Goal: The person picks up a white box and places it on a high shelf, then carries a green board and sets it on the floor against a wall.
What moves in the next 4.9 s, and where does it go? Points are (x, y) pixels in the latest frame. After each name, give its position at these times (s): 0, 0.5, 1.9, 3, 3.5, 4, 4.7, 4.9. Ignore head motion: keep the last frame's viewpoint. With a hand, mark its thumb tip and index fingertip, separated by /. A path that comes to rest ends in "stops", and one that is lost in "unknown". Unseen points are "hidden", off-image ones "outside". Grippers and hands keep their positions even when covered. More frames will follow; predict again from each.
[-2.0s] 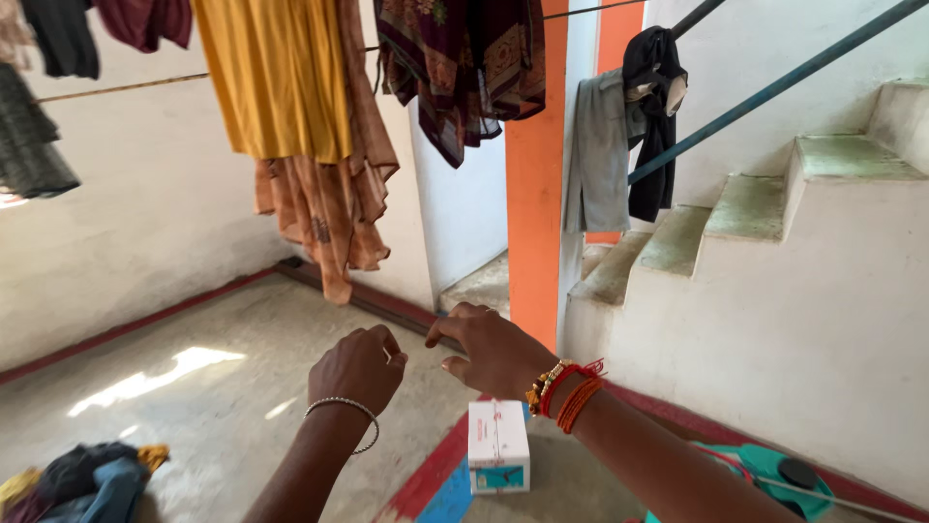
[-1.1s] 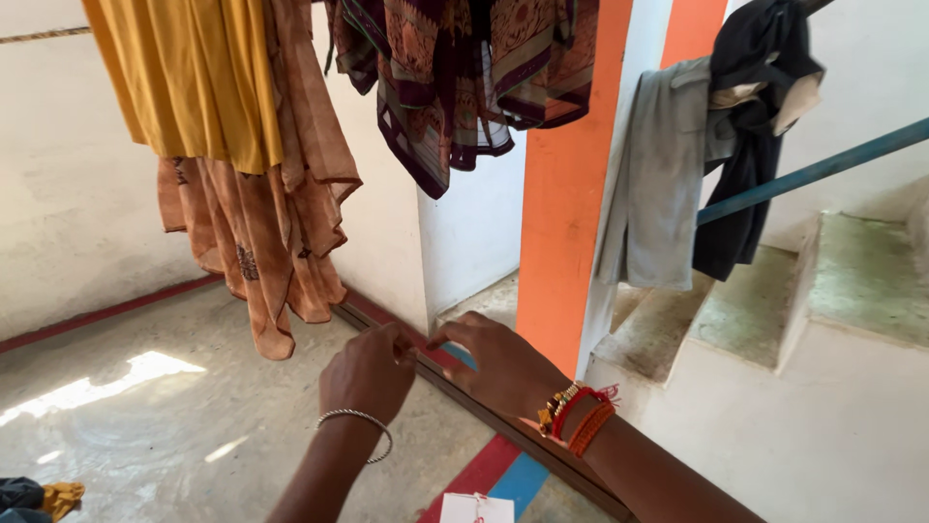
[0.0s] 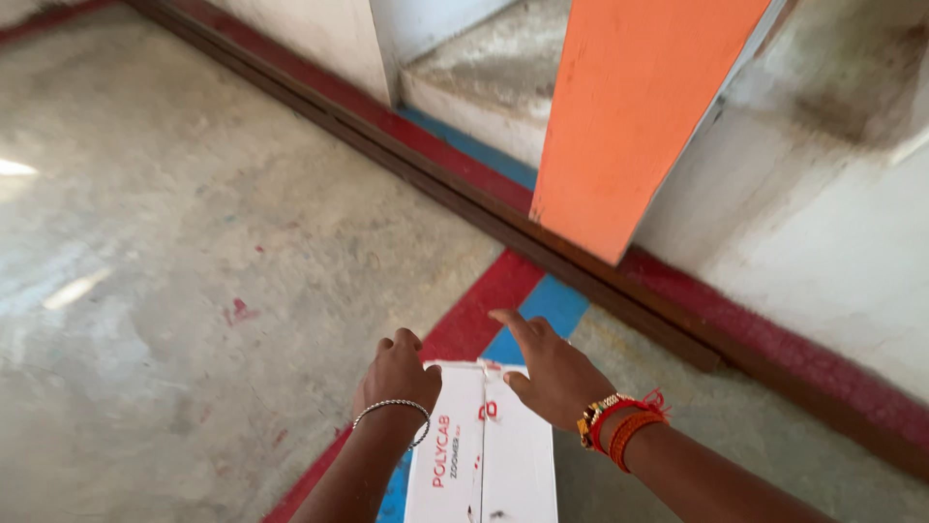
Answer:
white Polycab cardboard box: (482, 453) (474, 453) (461, 418) (431, 237) (184, 83) hidden hidden hidden
left hand: (433, 370)/(414, 348) (435, 396)/(404, 343) (423, 390)/(377, 370) (410, 77)/(306, 60) outside unknown
right hand: (512, 378)/(501, 313) (501, 405)/(502, 336) (498, 401)/(531, 319) (560, 163)/(663, 153) unknown

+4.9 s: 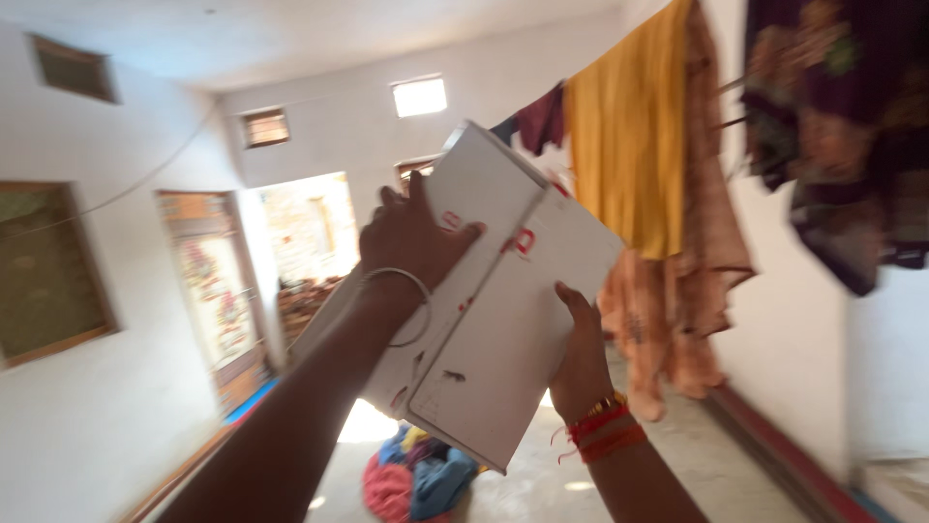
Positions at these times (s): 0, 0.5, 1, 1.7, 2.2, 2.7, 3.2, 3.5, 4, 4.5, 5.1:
white Polycab cardboard box: (467, 298) (474, 391) (485, 437) (355, 480) (230, 471) outside hidden hidden hidden hidden hidden
left hand: (481, 230)/(411, 174) (528, 343)/(507, 270) (505, 404)/(499, 327) (396, 460)/(379, 362) (272, 463)/(259, 360) outside unknown
right hand: (562, 295)/(549, 280) (541, 411)/(499, 420) (539, 467)/(478, 462) (439, 506)/(374, 510) (322, 510)/(253, 513) outside outside unknown

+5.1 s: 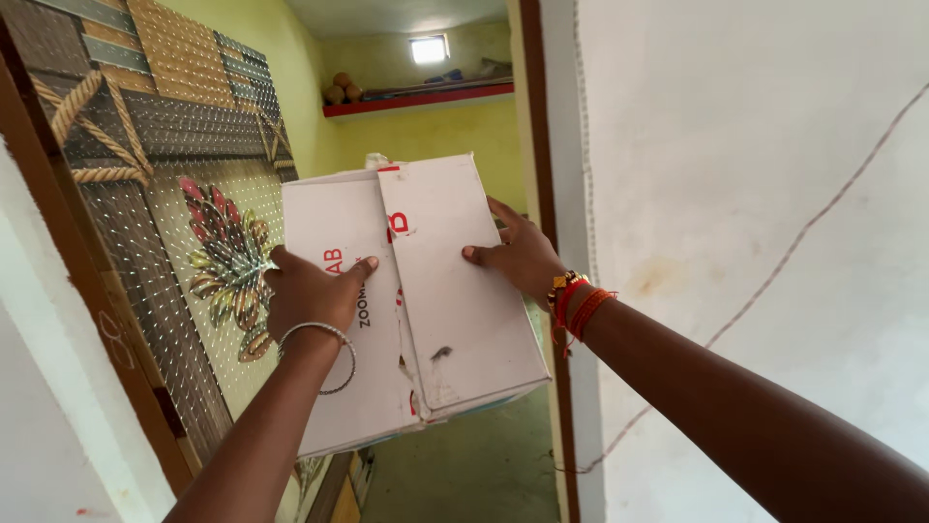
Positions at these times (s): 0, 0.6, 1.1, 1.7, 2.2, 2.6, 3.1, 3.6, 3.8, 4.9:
white Polycab cardboard box: (404, 302) (396, 270) (386, 244) (395, 233) (410, 211) (427, 195) (470, 183) (491, 166) (486, 164) (459, 170)
left hand: (373, 265)/(280, 257) (375, 239)/(324, 236) (370, 224)/(324, 222) (382, 210)/(340, 200) (397, 189)/(363, 175) (415, 177)/(383, 166) (461, 165)/(435, 154) (483, 150)/(461, 139) (478, 148)/(456, 136) (450, 157)/(430, 149)
right hand: (465, 254)/(489, 199) (423, 230)/(459, 205) (420, 228)/(436, 202) (422, 213)/(436, 193) (435, 194)/(447, 175) (450, 178)/(459, 161) (489, 167)/(502, 151) (506, 154)/(519, 138) (503, 153)/(516, 137) (478, 158)/(483, 148)

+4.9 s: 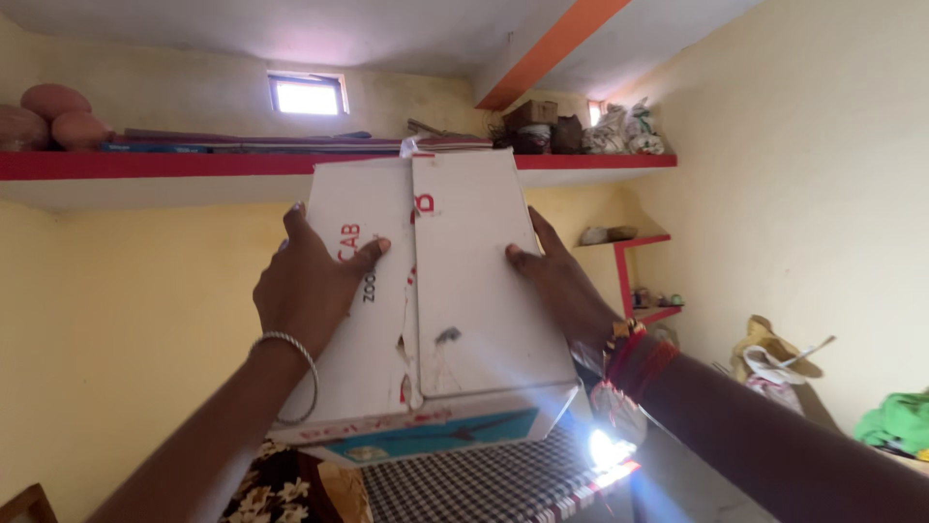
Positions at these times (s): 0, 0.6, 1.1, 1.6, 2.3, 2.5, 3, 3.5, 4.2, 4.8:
white Polycab cardboard box: (424, 298) (393, 287) (392, 286) (407, 299) (408, 254) (419, 280) (460, 268) (501, 233) (470, 134) (420, 108)
left hand: (386, 240)/(293, 204) (364, 252)/(296, 231) (374, 264)/(318, 246) (391, 280)/(345, 261) (401, 253)/(363, 234) (412, 260)/(377, 251) (452, 245)/(430, 247) (487, 209)/(471, 215) (457, 121)/(424, 105) (409, 106)/(373, 73)
right hand: (508, 248)/(518, 210) (452, 250)/(458, 223) (444, 259)/(452, 238) (450, 278)/(453, 259) (452, 240)/(451, 226) (461, 256)/(467, 247) (491, 235)/(505, 228) (532, 193)/(543, 182) (498, 102)/(510, 75) (456, 108)/(470, 75)

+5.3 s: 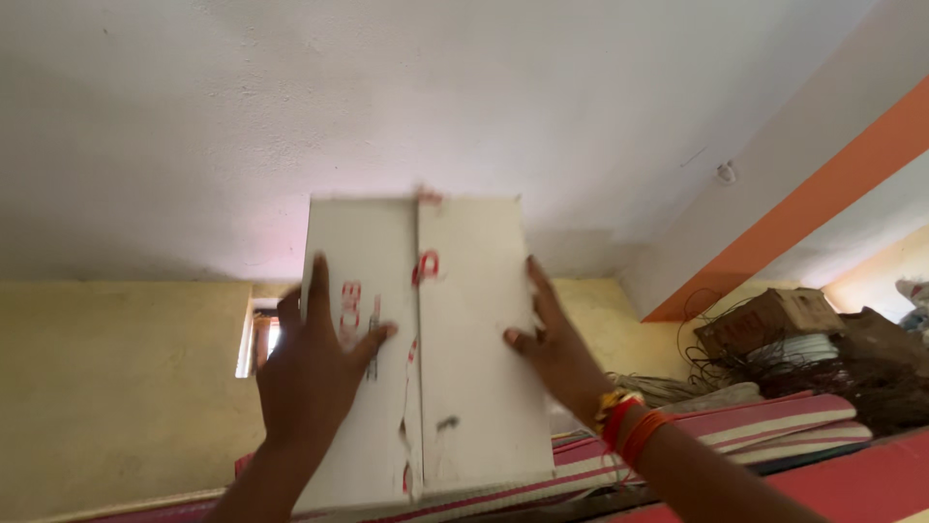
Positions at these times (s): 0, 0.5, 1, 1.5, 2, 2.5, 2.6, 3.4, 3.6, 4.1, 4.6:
white Polycab cardboard box: (421, 349) (372, 326) (286, 300) (318, 286) (355, 324) (359, 315) (363, 318) (344, 302) (368, 316) (391, 355) (407, 366)
left hand: (393, 331)/(315, 254) (333, 304)/(278, 254) (241, 291)/(180, 336) (268, 308)/(211, 274) (330, 407)/(296, 338) (306, 388)/(310, 335) (307, 392)/(315, 339) (289, 348)/(311, 303) (315, 365)/(320, 343) (286, 382)/(290, 347) (334, 403)/(328, 381)
right hand: (504, 328)/(531, 252) (447, 313)/(483, 269) (343, 320)/(408, 252) (375, 332)/(428, 279) (448, 386)/(452, 339) (443, 387)/(456, 324) (435, 397)/(458, 328) (390, 378)/(387, 353) (371, 372)/(369, 362) (363, 389)/(360, 347) (425, 394)/(417, 386)

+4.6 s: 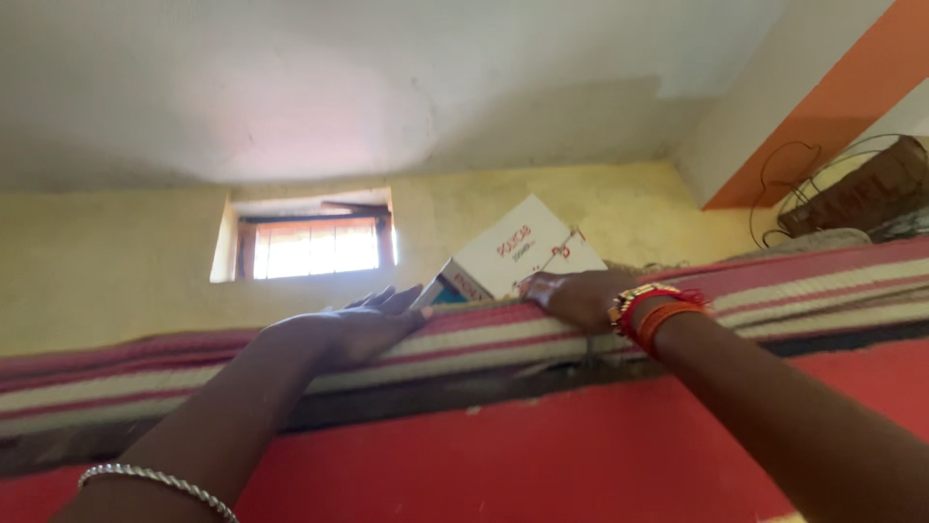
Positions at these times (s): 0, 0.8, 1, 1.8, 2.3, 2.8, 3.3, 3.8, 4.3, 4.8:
left hand: (426, 312)/(417, 287) (523, 352)/(508, 318) (530, 349)/(513, 316) (648, 408)/(590, 262) unknown
right hand: (534, 299)/(521, 291) (667, 361)/(667, 307) (677, 359)/(675, 305) (810, 414)/(776, 234) unknown

